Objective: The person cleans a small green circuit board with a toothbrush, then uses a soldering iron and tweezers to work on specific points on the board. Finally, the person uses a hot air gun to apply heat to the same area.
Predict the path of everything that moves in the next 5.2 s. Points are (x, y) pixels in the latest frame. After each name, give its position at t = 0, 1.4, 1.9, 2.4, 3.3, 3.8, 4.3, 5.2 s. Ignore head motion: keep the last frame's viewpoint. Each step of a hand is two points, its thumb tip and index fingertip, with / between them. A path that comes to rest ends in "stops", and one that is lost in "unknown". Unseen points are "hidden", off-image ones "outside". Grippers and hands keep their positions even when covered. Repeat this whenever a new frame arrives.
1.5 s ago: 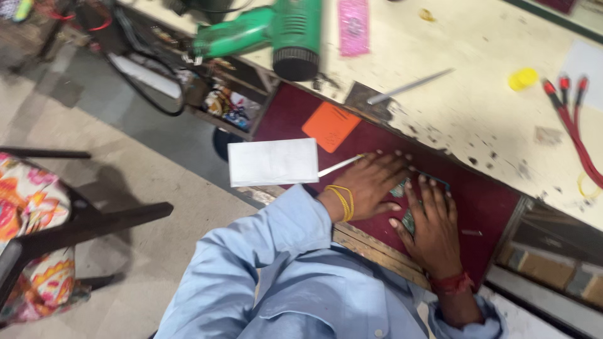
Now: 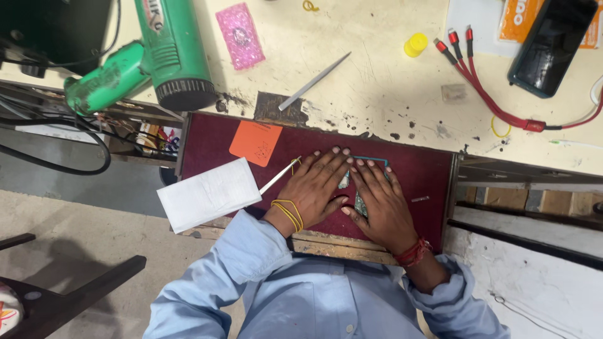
blue and yellow-green toothbrush: hidden outside outside outside (376, 233) (353, 249) (409, 205) (366, 206)
brown bottle: hidden outside outside outside hidden hidden outside (309, 108)
left hand: (344, 199)/(347, 160) outside outside outside (341, 262)/(346, 255) (299, 57)/(267, 18) outside (320, 125)/(341, 110)

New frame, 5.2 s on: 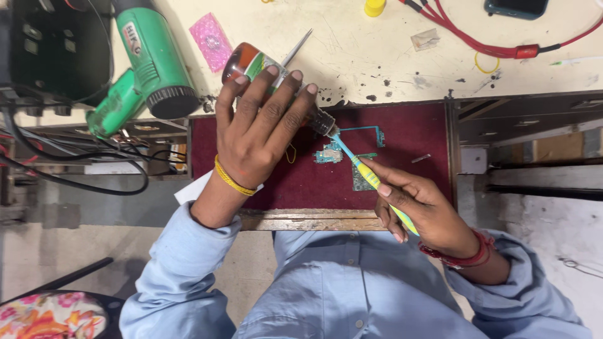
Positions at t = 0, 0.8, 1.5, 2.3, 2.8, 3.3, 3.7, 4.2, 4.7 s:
blue and yellow-green toothbrush: (370, 177) (354, 175) (397, 165) (422, 164) (408, 166) (427, 178) (413, 173) (414, 151) (418, 160)
brown bottle: (276, 89) (268, 78) outside outside outside hidden hidden hidden hidden
yellow bottle cap: (375, 7) (375, 7) (375, 7) outside hidden hidden hidden hidden hidden
teal U-shaped circuit board: (332, 151) (332, 151) (332, 151) (332, 151) (332, 151) (332, 151) (340, 148) (346, 145) (343, 158)
left hand: (299, 105)/(311, 85) (291, 106)/(302, 89) outside (382, 7)/outside outside (261, 52)/(237, 43) (342, 174)/(334, 133) (343, 163)/(339, 133) (340, 152)/(331, 132)
right hand: (383, 187)/(362, 163) (366, 188)/(346, 159) (412, 179)/(391, 151) (432, 180)/(418, 152) (419, 180)/(404, 154) (443, 199)/(430, 174) (429, 185)/(417, 167) (426, 162)/(417, 144) (433, 172)/(423, 152)

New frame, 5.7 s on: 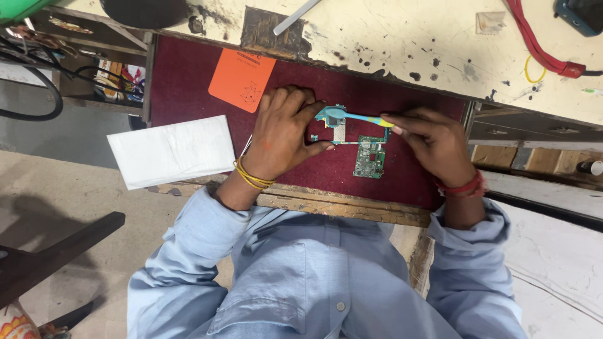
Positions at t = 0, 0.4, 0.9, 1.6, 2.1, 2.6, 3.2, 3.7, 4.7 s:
blue and yellow-green toothbrush: (379, 121) (384, 114) (379, 114) (382, 111) (385, 110) (386, 111) (377, 112) stops
left hand: (328, 149)/(323, 104) (328, 150)/(323, 104) (326, 149)/(322, 105) (326, 149)/(322, 104) (324, 151)/(322, 103) (320, 150)/(316, 104) (315, 148)/(316, 105) stops
right hand: (399, 128)/(390, 112) (399, 124)/(387, 109) (396, 124)/(386, 110) (395, 120)/(387, 105) (395, 118)/(391, 103) (395, 119)/(391, 105) (387, 118)/(386, 106) stops

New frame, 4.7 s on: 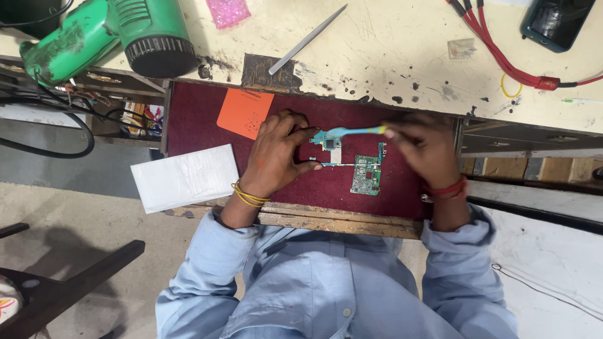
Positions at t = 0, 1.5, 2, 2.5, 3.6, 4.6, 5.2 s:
blue and yellow-green toothbrush: (378, 130) (373, 137) (373, 138) (380, 134) (367, 132) (360, 133) (365, 128)
right hand: (383, 137)/(382, 127) (383, 140)/(382, 129) (384, 140)/(384, 129) (381, 134)/(383, 127) (376, 128)/(382, 123) (368, 130)/(380, 126) (366, 130)/(377, 126)

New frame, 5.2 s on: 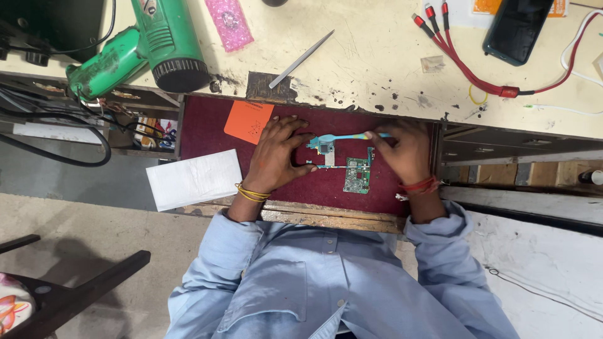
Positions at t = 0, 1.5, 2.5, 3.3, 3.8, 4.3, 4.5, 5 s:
blue and yellow-green toothbrush: (358, 137) (348, 145) (350, 145) (350, 147) (350, 148) (352, 146) (355, 145) (362, 144)
right hand: (360, 138)/(370, 135) (364, 140)/(371, 137) (366, 140)/(373, 136) (366, 140)/(373, 137) (364, 142)/(371, 138) (367, 142)/(376, 140) (371, 142)/(380, 141) (371, 145)/(381, 144)

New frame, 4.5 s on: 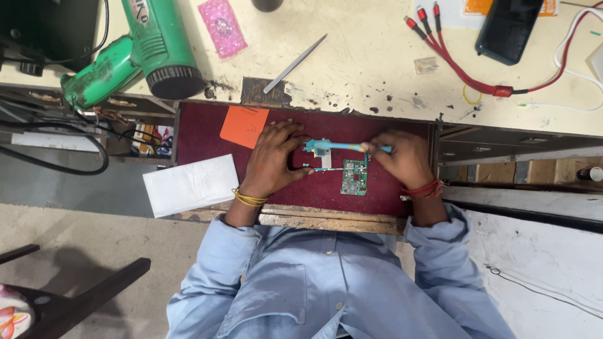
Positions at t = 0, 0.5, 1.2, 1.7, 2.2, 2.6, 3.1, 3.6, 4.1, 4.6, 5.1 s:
blue and yellow-green toothbrush: (352, 147) (359, 146) (351, 151) (349, 149) (357, 145) (363, 141) (360, 139) (355, 139) (352, 140) (350, 142) (346, 145)

